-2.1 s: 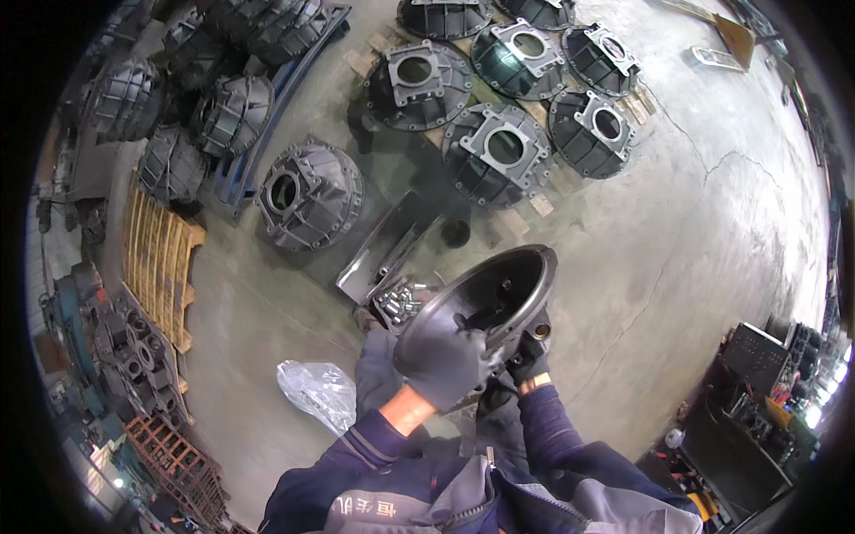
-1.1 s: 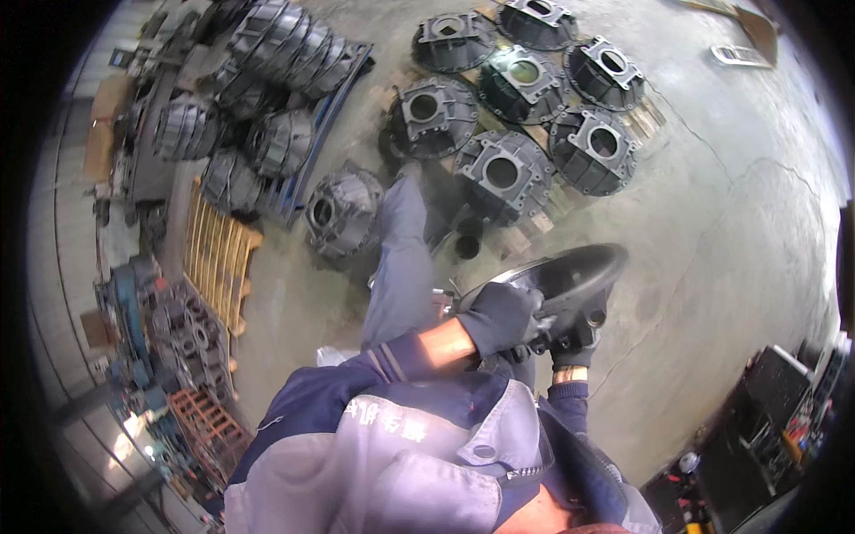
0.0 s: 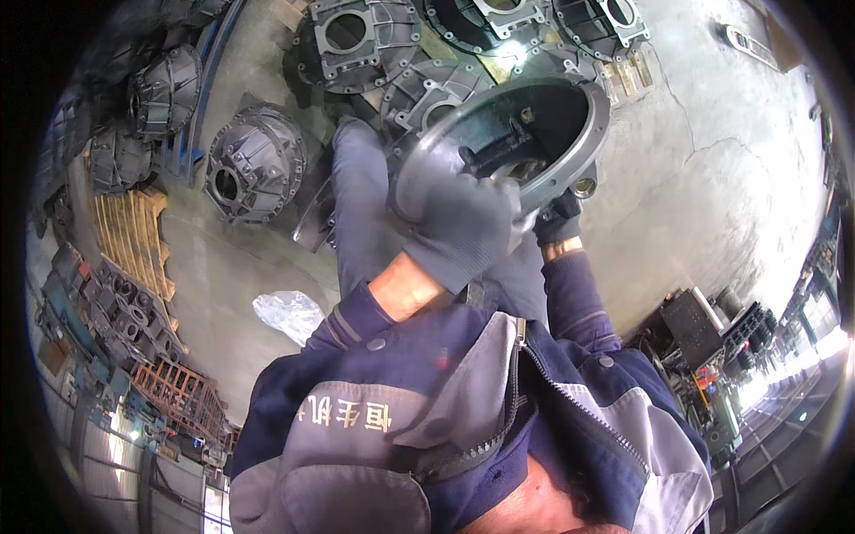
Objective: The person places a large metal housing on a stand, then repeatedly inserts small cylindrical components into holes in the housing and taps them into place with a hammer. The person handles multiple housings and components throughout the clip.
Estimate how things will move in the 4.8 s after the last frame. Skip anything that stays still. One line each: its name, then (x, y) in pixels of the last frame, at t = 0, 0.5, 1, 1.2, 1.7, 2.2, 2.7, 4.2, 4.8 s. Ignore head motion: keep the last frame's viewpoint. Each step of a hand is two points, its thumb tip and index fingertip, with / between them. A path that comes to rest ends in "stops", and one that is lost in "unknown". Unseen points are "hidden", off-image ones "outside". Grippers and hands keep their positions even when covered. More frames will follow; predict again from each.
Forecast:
grey cast metal bell housing: (508, 147) (498, 122) (518, 2) outside outside (503, 1) stops
left hand: (524, 217)/(502, 202) (452, 150)/(434, 136) (319, 307)/(321, 316) (337, 326)/(338, 337) (343, 342)/(343, 349) (342, 322)/(340, 325) (314, 309)/(308, 315) (312, 379)/(316, 382) (358, 410)/(360, 410)
right hand: (557, 182)/(548, 166) (550, 120)/(531, 115) (531, 19)/(546, 14) (513, 14)/outside (506, 25)/(508, 11) (523, 23)/(533, 12) (496, 150)/(499, 141) (278, 233)/(288, 218) (238, 159)/(259, 157)

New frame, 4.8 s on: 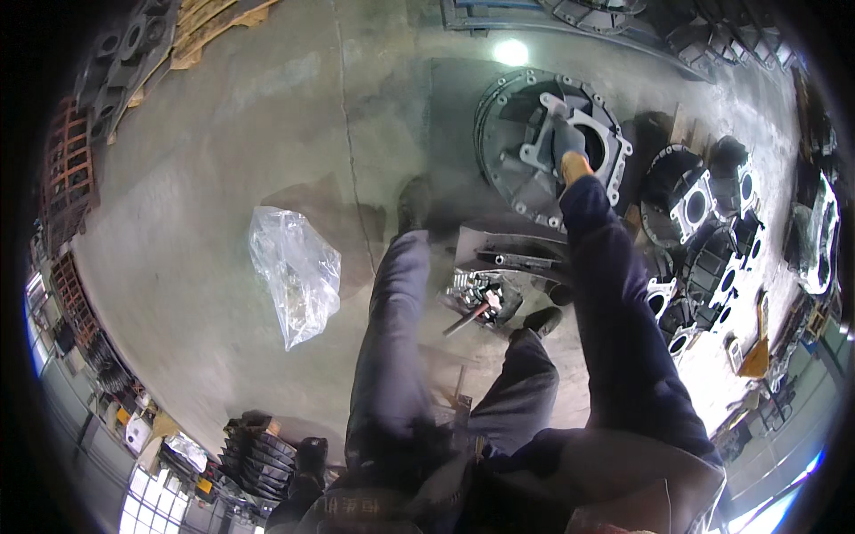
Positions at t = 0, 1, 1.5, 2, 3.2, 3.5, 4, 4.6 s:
grey cast metal bell housing: (552, 147) (559, 325) (552, 271) (543, 276) (520, 280) (536, 270) (529, 269) (538, 262)
left hand: (317, 445)/(316, 444) (581, 358)/(560, 351) (565, 278)/(553, 260) (560, 272)/(544, 258) (547, 242)/(534, 223) (539, 244)/(536, 227) (546, 244)/(528, 226) (536, 241)/(529, 221)
right hand: (556, 113)/(551, 134) (552, 336)/(545, 321) (519, 272)/(529, 258) (530, 276)/(534, 258) (486, 278)/(492, 271) (482, 269)/(484, 268) (484, 274)/(489, 273) (487, 283)/(495, 276)

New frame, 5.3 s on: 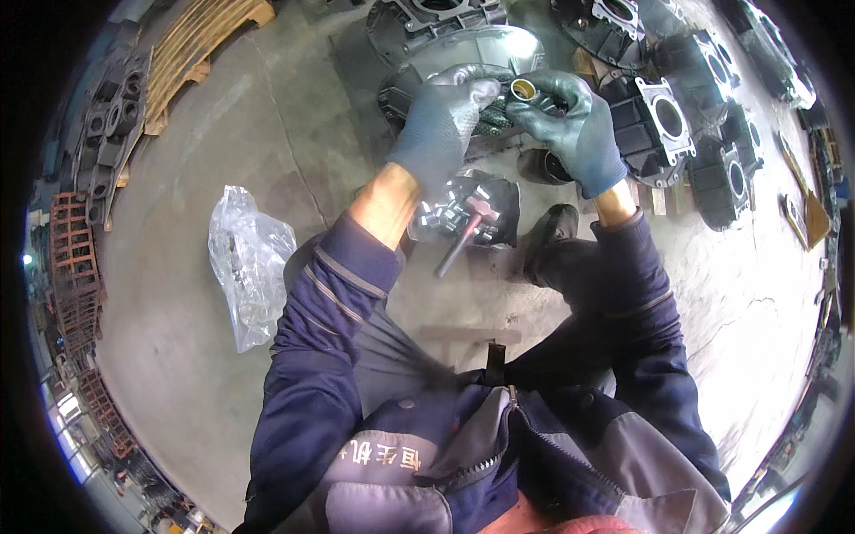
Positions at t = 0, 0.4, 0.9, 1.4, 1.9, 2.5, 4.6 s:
grey cast metal bell housing: (461, 64) (461, 64) (461, 64) (461, 64) (461, 64) (461, 64) (463, 97)
small brass-lined cylindrical bushing: (522, 91) (511, 92) (501, 96) (508, 101) (516, 90) (510, 91) (565, 118)
left hand: (495, 82)/(510, 78) (501, 83)/(512, 81) (478, 78)/(505, 81) (503, 90)/(507, 86) (495, 94)/(500, 69) (494, 91)/(497, 71) (425, 42)/(418, 38)
right hand: (517, 112)/(527, 81) (504, 111)/(520, 83) (503, 111)/(513, 88) (504, 118)/(508, 84) (514, 107)/(518, 86) (520, 112)/(519, 82) (553, 125)/(561, 111)

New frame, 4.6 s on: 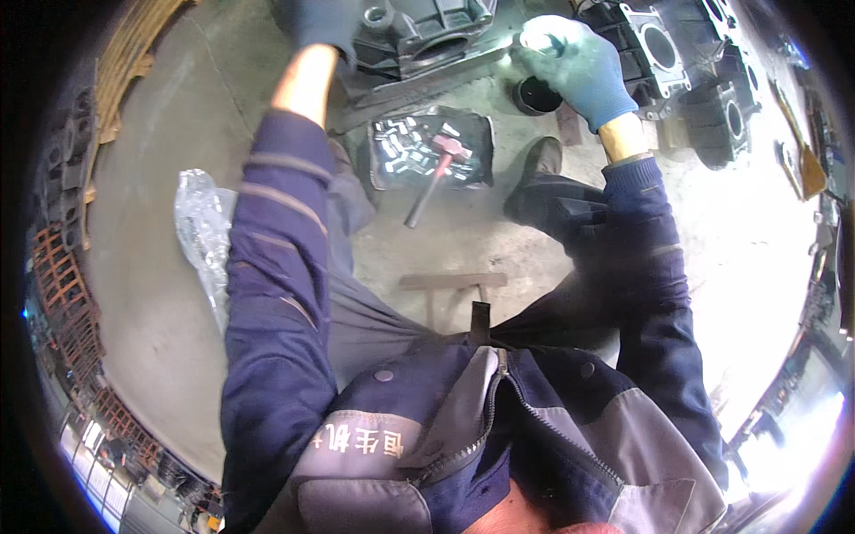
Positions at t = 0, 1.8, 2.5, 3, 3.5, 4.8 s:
grey cast metal bell housing: (414, 29) hidden (424, 6) (422, 23) (418, 26) (429, 33)
small brass-lined cylindrical bushing: (537, 41) (540, 97) outside (391, 6) (392, 6) hidden
right hand: (522, 50)/(532, 34) (538, 98)/(542, 94) outside (393, 14)/outside (393, 13)/outside (445, 184)/(446, 193)

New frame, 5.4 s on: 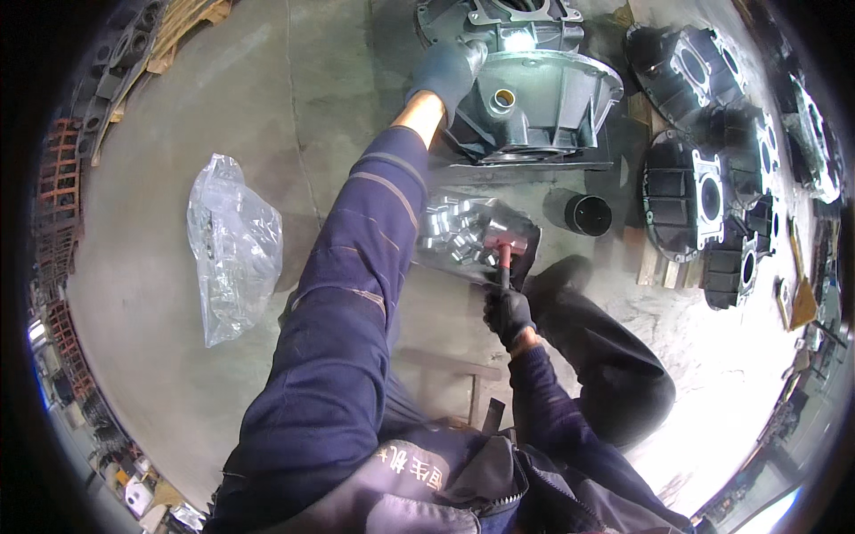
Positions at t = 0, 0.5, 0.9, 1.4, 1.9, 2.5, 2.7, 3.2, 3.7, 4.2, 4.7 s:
grey cast metal bell housing: (534, 104) (532, 108) (534, 107) (535, 108) (517, 122) (496, 147) (522, 131) (533, 103) (525, 109) (524, 136) (533, 103)
hammer with red and black handle: (505, 264) (603, 129) (550, 111) (566, 106) (562, 157) (455, 269) (455, 269) (455, 269) (455, 269) (455, 269) (478, 259)
steel driver punch with round head: hidden hidden hidden hidden hidden hidden hidden (532, 219) (524, 87) (518, 92) (512, 96)
left hand: (482, 42)/(466, 55) (486, 44)/(474, 52) (486, 42)/(475, 51) (484, 45)/(474, 50) (482, 36)/(467, 41) (469, 27)/(461, 37) (473, 34)/(461, 43) (481, 45)/(466, 56) (484, 44)/(477, 51) (490, 39)/(472, 44) (483, 42)/(466, 54)
right hand: (492, 282)/(489, 289) (577, 225)/(592, 217) (565, 181)/(583, 172) (576, 185)/(590, 176) (546, 230)/(551, 221) (485, 262)/(491, 257) (485, 251)/(483, 237) (518, 215)/(523, 206) (522, 105)/(529, 67) (490, 248)/(508, 240) (470, 274)/(465, 288)

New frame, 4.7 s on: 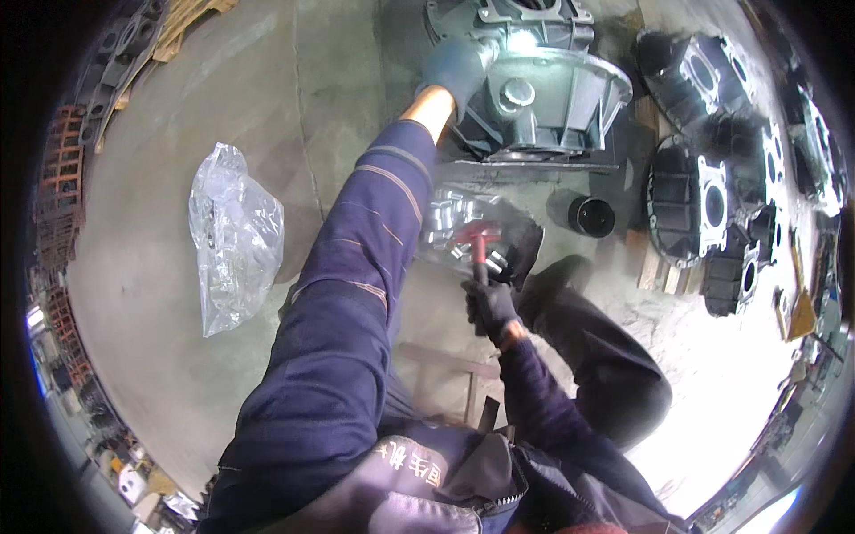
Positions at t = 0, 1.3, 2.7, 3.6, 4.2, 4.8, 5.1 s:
hammer with red and black handle: (480, 256) (686, 54) (568, 121) hidden (652, 108) (568, 124) hidden
left hand: (493, 39)/(475, 51) (498, 41)/(490, 42) (501, 44)/(488, 45) (502, 37)/(488, 45) (498, 48)/(491, 51) (499, 41)/(488, 45) (507, 39)/(495, 45)
right hand: (472, 272)/(466, 285) (676, 156)/(678, 142) (593, 183)/(605, 182) (733, 118)/(719, 109) (674, 151)/(672, 148) (601, 173)/(614, 161) (767, 110)/(754, 96)

